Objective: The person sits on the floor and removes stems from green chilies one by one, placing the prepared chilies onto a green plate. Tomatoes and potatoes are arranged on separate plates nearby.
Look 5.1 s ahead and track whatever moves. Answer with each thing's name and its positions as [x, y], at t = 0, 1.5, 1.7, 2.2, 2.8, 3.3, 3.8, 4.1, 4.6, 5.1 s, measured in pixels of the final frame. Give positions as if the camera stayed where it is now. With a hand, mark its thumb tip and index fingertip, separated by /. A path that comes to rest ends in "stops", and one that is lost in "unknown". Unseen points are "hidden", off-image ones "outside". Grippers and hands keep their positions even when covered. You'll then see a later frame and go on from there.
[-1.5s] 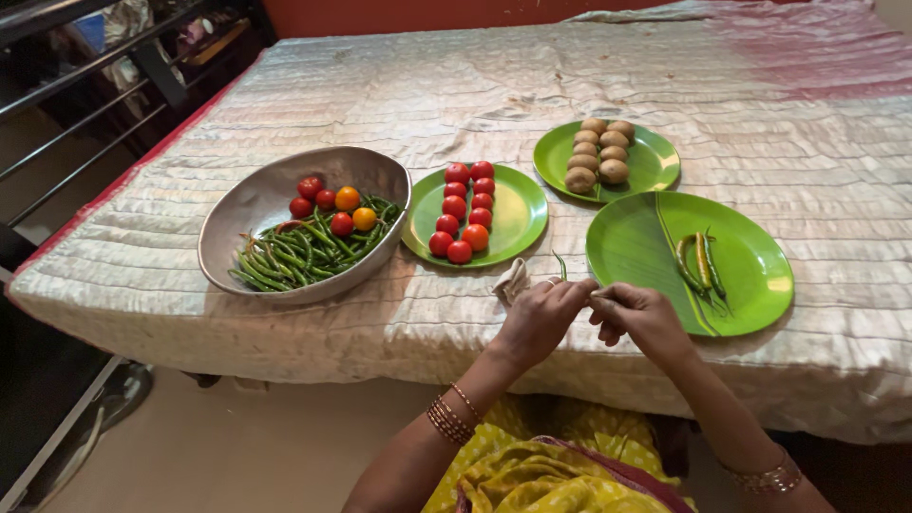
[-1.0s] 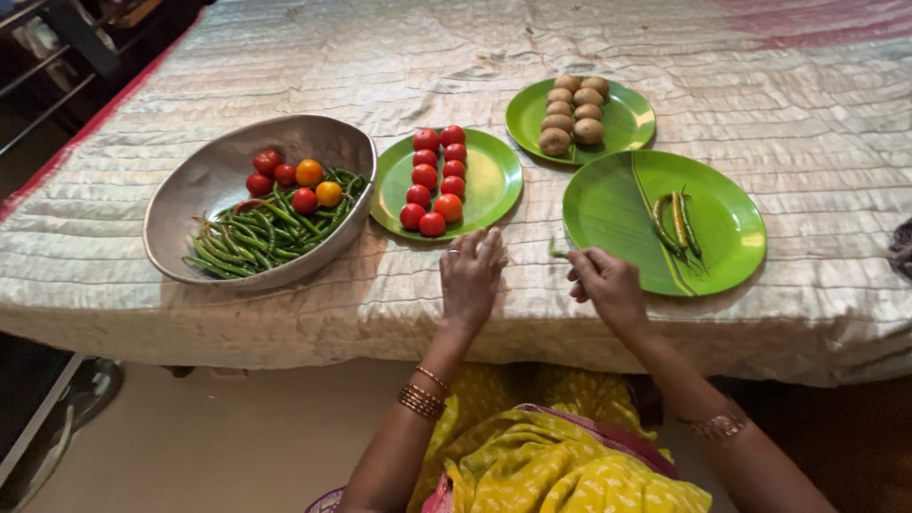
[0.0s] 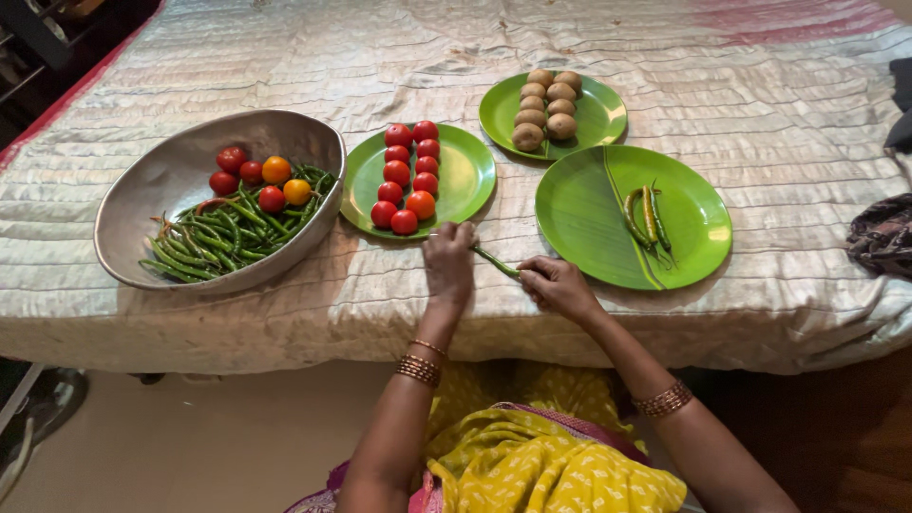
slender curved green chili: [494, 262] [478, 254] [497, 263] [488, 258] [494, 268] [486, 269] stops
small off-white wiping cloth: hidden [509, 268] [488, 263] [433, 249] [452, 248] [467, 247] [480, 269] [497, 279] [471, 242] [480, 269]
left hand: [476, 240]/[472, 229] [509, 274]/[513, 258] [482, 258]/[483, 246] [429, 262]/[431, 241] [481, 253]/[481, 245] [467, 243]/[463, 231] [482, 275]/[480, 263] [496, 281]/[495, 270] [464, 242]/[467, 232] [481, 275]/[478, 261]
right hand: [523, 273]/[518, 273] [519, 280]/[521, 272] [517, 281]/[519, 275] [517, 271]/[515, 275] [518, 271]/[518, 276] [507, 283]/[519, 280] stops

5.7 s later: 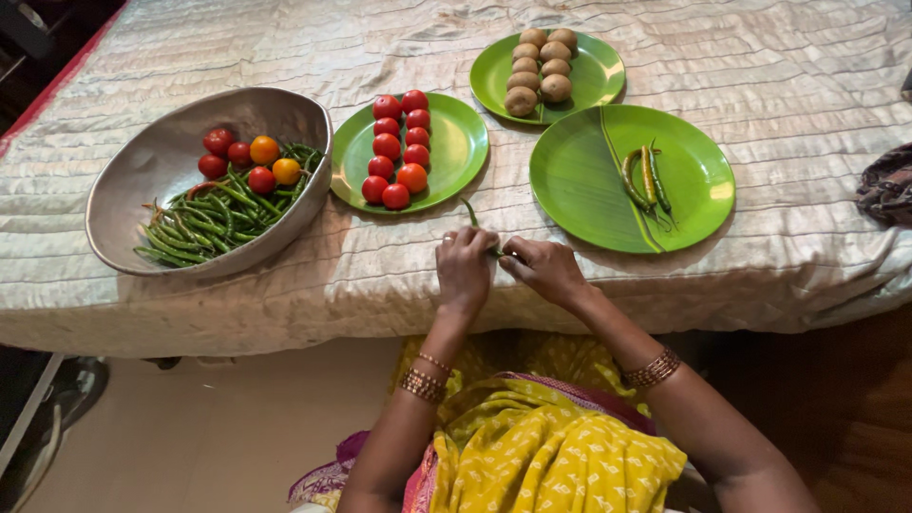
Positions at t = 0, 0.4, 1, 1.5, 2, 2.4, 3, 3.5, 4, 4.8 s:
slender curved green chili: [477, 232] [487, 240] [486, 244] [476, 233] [488, 243] [486, 243] [476, 234] [484, 243] [486, 251] [643, 178]
small off-white wiping cloth: [476, 224] [478, 211] [486, 231] [493, 248] [476, 209] [482, 223] [490, 246] hidden hidden hidden
left hand: [491, 248]/[493, 238] [477, 206]/[478, 201] [483, 243]/[486, 231] [492, 254]/[493, 243] [471, 206]/[477, 204] [472, 213]/[477, 206] [492, 258]/[492, 246] [465, 214]/[473, 209] [466, 215]/[471, 205] [473, 211]/[469, 207]
right hand: [501, 261]/[509, 253] [501, 259]/[510, 253] [501, 260]/[511, 254] [500, 262]/[511, 254] [500, 260]/[509, 255] [500, 260]/[508, 256] [499, 264]/[510, 256] [499, 263]/[509, 259] [509, 268]/[522, 264] [648, 186]/[663, 187]

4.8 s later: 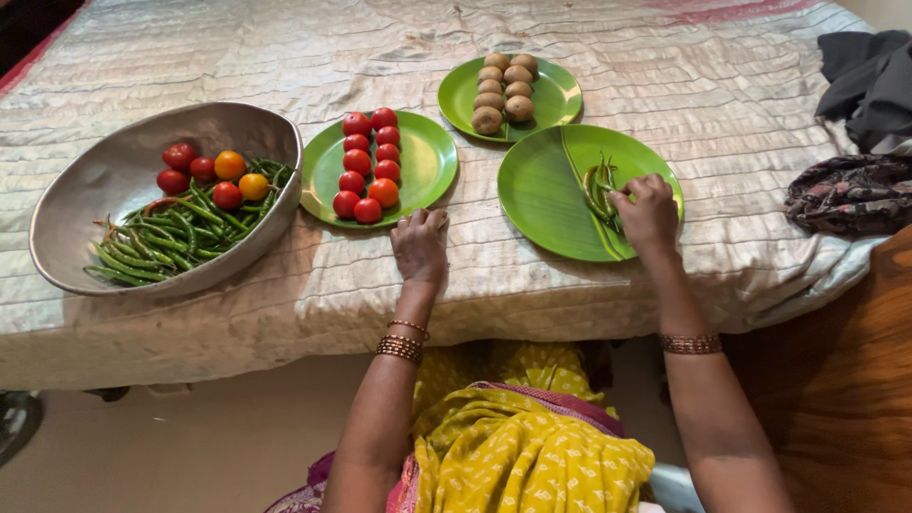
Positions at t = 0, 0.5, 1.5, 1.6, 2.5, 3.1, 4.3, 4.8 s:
long thick green chili: hidden hidden hidden hidden [179, 215] [435, 225] [480, 224] [474, 229]
small off-white wiping cloth: hidden hidden [455, 232] [455, 232] [455, 232] [455, 232] [453, 229] [491, 237]
left hand: [447, 221]/[443, 217] [451, 222]/[449, 213] [326, 188]/[308, 174] [262, 192]/[247, 188] [194, 230]/[195, 240] [435, 245]/[431, 247] [454, 239]/[448, 222] [487, 244]/[489, 229]
right hand: [611, 196]/[624, 197] [597, 188]/[607, 185] [500, 281]/[498, 265] [499, 280]/[497, 265] [502, 283]/[500, 265] [497, 255]/[490, 245] [500, 246]/[501, 231] [494, 258]/[499, 245]

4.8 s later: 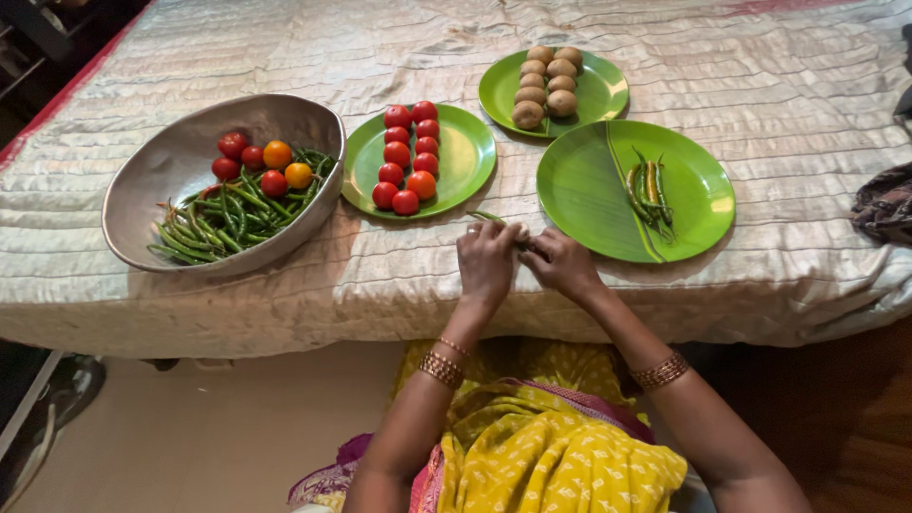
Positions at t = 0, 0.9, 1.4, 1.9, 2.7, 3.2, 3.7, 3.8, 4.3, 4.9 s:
small off-white wiping cloth: [520, 235] [520, 231] [491, 198] [520, 232] [508, 226] [496, 221] [483, 207] [496, 219] [494, 215] [520, 229]
left hand: [516, 242]/[519, 227] [520, 238]/[519, 226] [495, 208]/[483, 195] [519, 241]/[519, 228] [508, 230]/[506, 220] [499, 224]/[495, 215] [483, 210]/[478, 200] [495, 219]/[491, 207] [491, 220]/[490, 211] [511, 232]/[514, 220]
right hand: [522, 256]/[528, 243] [522, 250]/[528, 244] [520, 251]/[523, 240] [520, 252]/[526, 245] [532, 239]/[532, 242] [527, 243]/[531, 247] [519, 250]/[525, 239] [520, 246]/[528, 241] [522, 244]/[533, 247] [532, 238]/[535, 236]

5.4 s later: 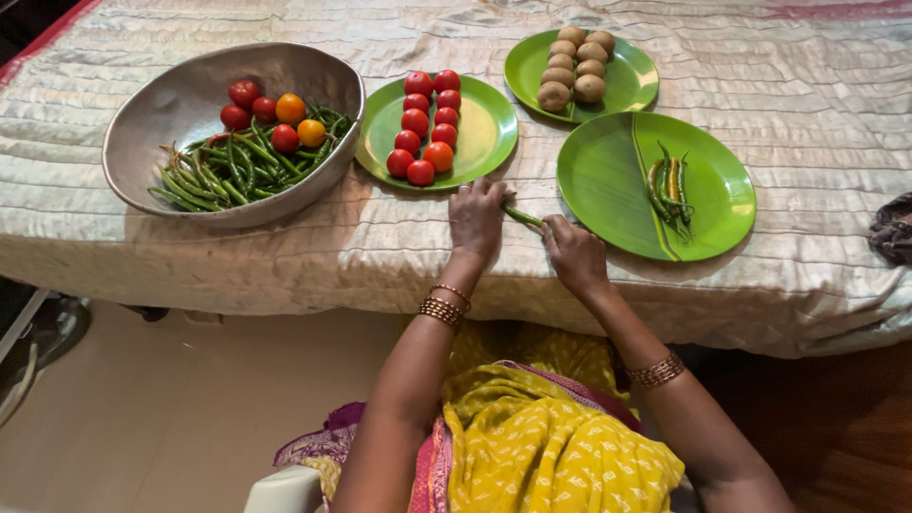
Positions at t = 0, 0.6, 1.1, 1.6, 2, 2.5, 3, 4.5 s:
small off-white wiping cloth: [509, 197] [539, 217] [506, 194] [514, 196] [539, 208] [505, 189] [528, 205] [505, 192]
left hand: [506, 197]/[505, 191] [528, 226]/[534, 212] [502, 195]/[502, 189] [511, 200]/[512, 190] [525, 217]/[532, 201] [503, 196]/[503, 184] [523, 213]/[522, 197] [503, 197]/[499, 189]

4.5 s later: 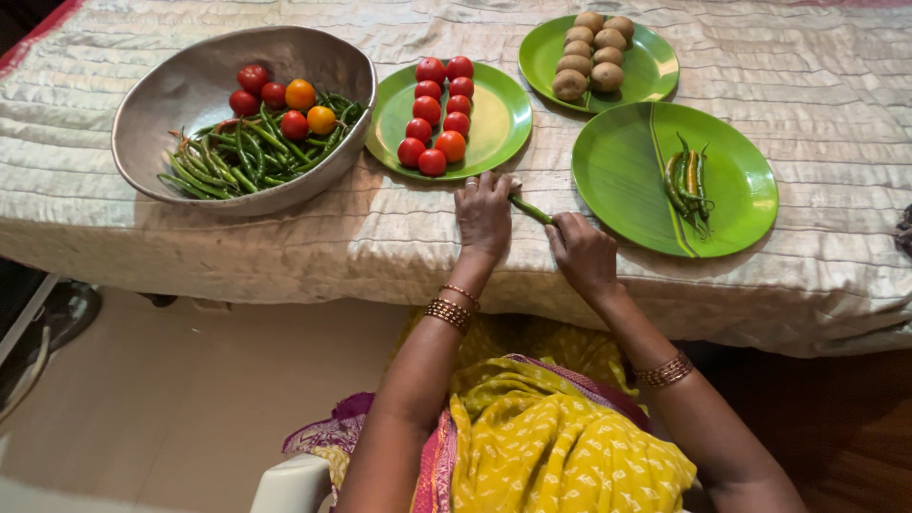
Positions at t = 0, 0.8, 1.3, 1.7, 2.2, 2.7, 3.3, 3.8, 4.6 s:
long thick green chili: [527, 208] [530, 210] [531, 213] [513, 203] [532, 215] [530, 223] [726, 167] [702, 192] [705, 178]
small off-white wiping cloth: [514, 185] [518, 186] [524, 195] [542, 216] [522, 194] [512, 192] [511, 192] [510, 192] [524, 207]
left hand: [512, 190]/[508, 182] [513, 189]/[514, 183] [520, 200]/[520, 191] [536, 228]/[542, 212] [518, 197]/[519, 191] [502, 194]/[509, 184] [508, 197]/[509, 184] [507, 198]/[508, 184] [518, 214]/[520, 195]
right hand: [548, 228]/[556, 223] [547, 229]/[557, 224] [547, 229]/[556, 226] [546, 229]/[556, 227] [547, 232]/[555, 229] [549, 243]/[560, 240] [725, 198]/[739, 200] [705, 214]/[718, 215] [556, 222]/[557, 203]

